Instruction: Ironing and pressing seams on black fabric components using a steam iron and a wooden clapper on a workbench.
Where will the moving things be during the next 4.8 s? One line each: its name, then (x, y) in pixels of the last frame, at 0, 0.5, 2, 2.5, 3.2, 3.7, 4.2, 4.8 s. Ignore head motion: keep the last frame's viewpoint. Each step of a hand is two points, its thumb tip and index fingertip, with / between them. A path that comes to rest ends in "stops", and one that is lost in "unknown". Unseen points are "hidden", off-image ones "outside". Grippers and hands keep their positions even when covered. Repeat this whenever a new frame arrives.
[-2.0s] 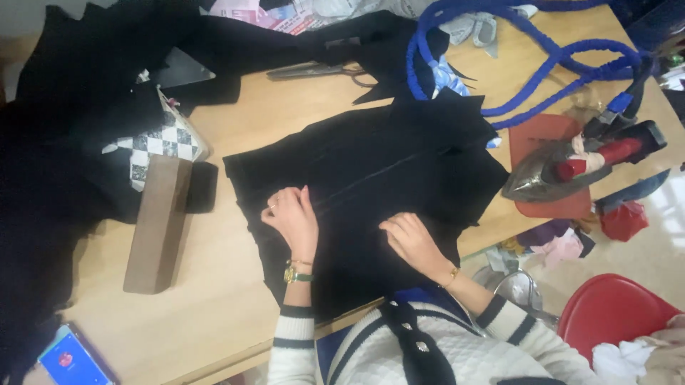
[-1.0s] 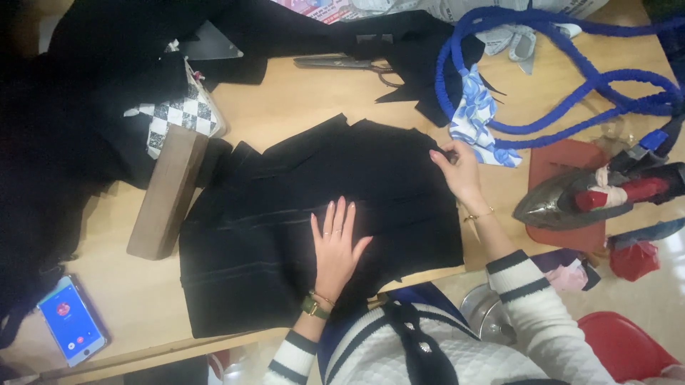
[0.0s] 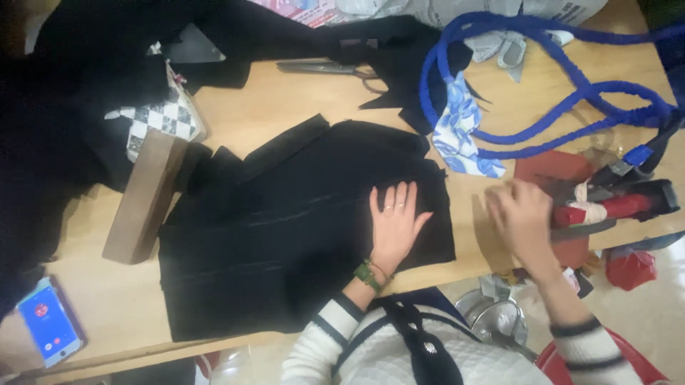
steam iron with red handle: (583, 212) (569, 214) (353, 208) (443, 202) (340, 213) (357, 215) (433, 206) (354, 210)
wooden clapper block: (146, 196) (146, 196) (146, 196) (146, 196) (145, 194) (148, 196) (140, 198) (197, 183)
left hand: (431, 213)/(414, 185) (429, 214)/(418, 186) (287, 226)/(275, 213) (284, 229)/(273, 215) (171, 197)/(134, 190) (167, 194)/(125, 180) (159, 195)/(115, 179) (214, 218)/(158, 187)
right hand: (489, 202)/(495, 195) (574, 219)/(579, 211) (324, 221)/(339, 194) (425, 209)/(447, 188) (308, 222)/(325, 197) (331, 221)/(350, 195) (417, 210)/(441, 192) (326, 220)/(345, 193)

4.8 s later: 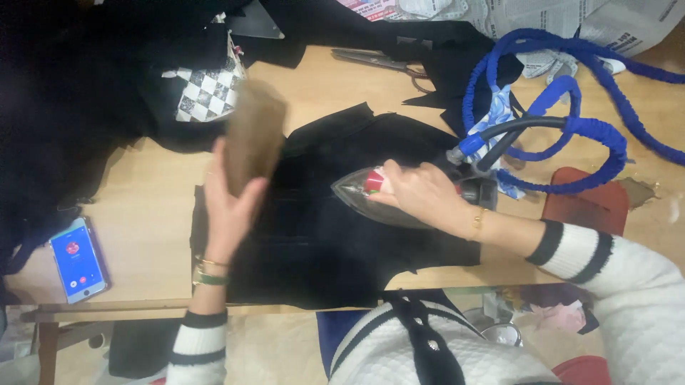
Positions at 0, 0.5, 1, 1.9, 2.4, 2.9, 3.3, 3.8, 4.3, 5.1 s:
black garment piece: (326, 211) (326, 211) (326, 211) (326, 211) (326, 211) (334, 209) (306, 212) stops
steam iron with red handle: (398, 195) (506, 199) (578, 226) (590, 230) (588, 234) (589, 232) (591, 232) (596, 231) (575, 230) (458, 197)
wooden clapper block: (253, 144) (359, 192) (363, 191) (168, 154) stops
left hand: (264, 180)/(219, 141) (373, 213)/(369, 171) (375, 210)/(379, 167) (194, 154)/(156, 128) (248, 155)/(219, 135) (322, 184)/(320, 191) (313, 186)/(307, 177) (429, 200)/(421, 151) (439, 218)/(422, 188) (369, 213)/(348, 187)
right hand: (368, 200)/(390, 178) (495, 200)/(512, 177) (590, 214)/(598, 207) (605, 212)/(621, 221) (605, 210)/(614, 220) (606, 208)/(615, 220) (601, 209)/(614, 224) (602, 216)/(619, 223) (571, 223)/(586, 205) (441, 204)/(465, 186)

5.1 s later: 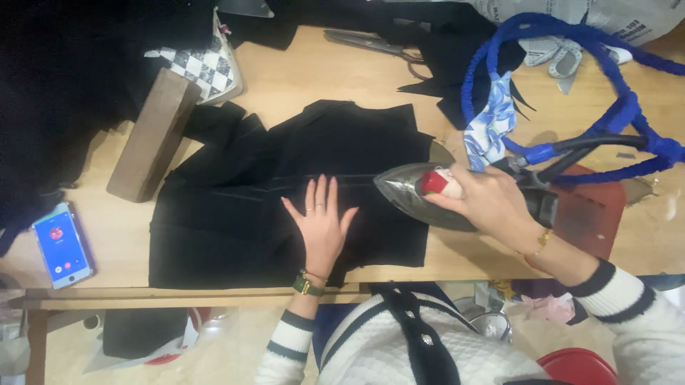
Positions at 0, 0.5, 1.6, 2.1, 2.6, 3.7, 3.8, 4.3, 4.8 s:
steam iron with red handle: (447, 195) (428, 189) (427, 190) (452, 194) (423, 190) (589, 230) (591, 229) (598, 231) (598, 231)
wooden clapper block: (153, 135) (153, 135) (155, 134) (142, 157) (196, 196) (414, 184) (413, 185) (326, 141) (128, 126)
left hand: (358, 207)/(336, 180) (295, 189)/(274, 168) (177, 148)/(131, 126) (156, 174)/(123, 159) (195, 206)/(212, 197) (419, 204)/(428, 164) (419, 205)/(428, 163) (323, 165)/(321, 119) (146, 139)/(108, 108)
right hand: (429, 201)/(455, 183) (405, 194)/(427, 175) (433, 183)/(415, 181) (438, 197)/(464, 176) (404, 201)/(426, 173) (606, 218)/(610, 219) (608, 216)/(612, 223) (480, 227)/(488, 202) (426, 214)/(443, 202)

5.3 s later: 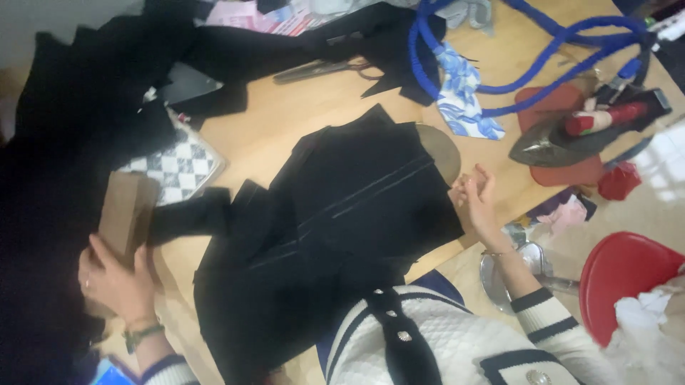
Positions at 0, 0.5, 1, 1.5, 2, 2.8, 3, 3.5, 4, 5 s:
steam iron with red handle: (580, 130) (580, 130) (580, 130) (580, 130) (601, 131) (666, 93) (653, 96) (659, 101) (629, 111) (629, 111)
olive-brown tailor's pressing ham: (440, 153) (440, 153) (440, 153) (440, 153) (440, 153) (440, 153) (440, 153) (440, 153) (456, 158) (507, 76)
red-orange iron rest mat: (559, 134) (559, 134) (559, 134) (559, 134) (559, 134) (597, 115) (600, 120) stops
left hand: (142, 246)/(93, 235) (369, 238)/(367, 221) (569, 171)/(575, 148) (537, 176)/(530, 173) (508, 145)/(510, 144) (577, 105)/(581, 112) (598, 118)/(595, 118) (493, 205)/(490, 191) (300, 251)/(276, 234) (276, 252)/(242, 230)
right hand: (466, 178)/(473, 164) (655, 130)/(664, 132) (677, 128)/(679, 130) (675, 125)/(665, 131) (643, 101)/(630, 102) (683, 61)/(666, 76) (672, 56)/(653, 75) (675, 71)/outside (468, 142)/(462, 145) (578, 95)/(556, 83)

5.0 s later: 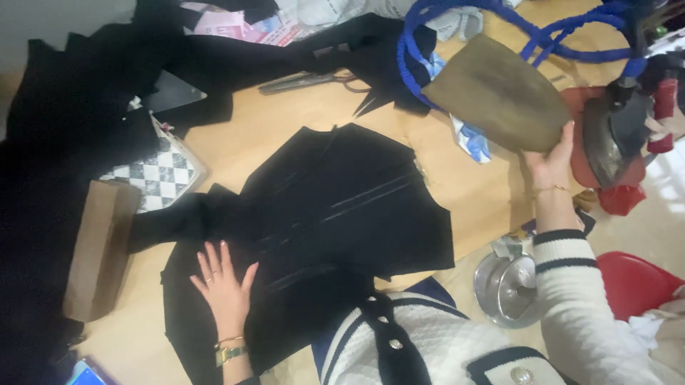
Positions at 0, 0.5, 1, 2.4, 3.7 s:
black garment piece: (310, 235) (291, 256) (291, 246) (282, 251) (275, 232)
left hand: (257, 265)/(223, 242) (224, 294)/(188, 291) (276, 236)/(250, 221) (332, 325)/(307, 301) (167, 239)/(162, 239)
right hand: (570, 117)/(548, 103) (525, 147)/(545, 136) (346, 134)/(341, 119) (407, 265)/(385, 242) (329, 110)/(323, 103)

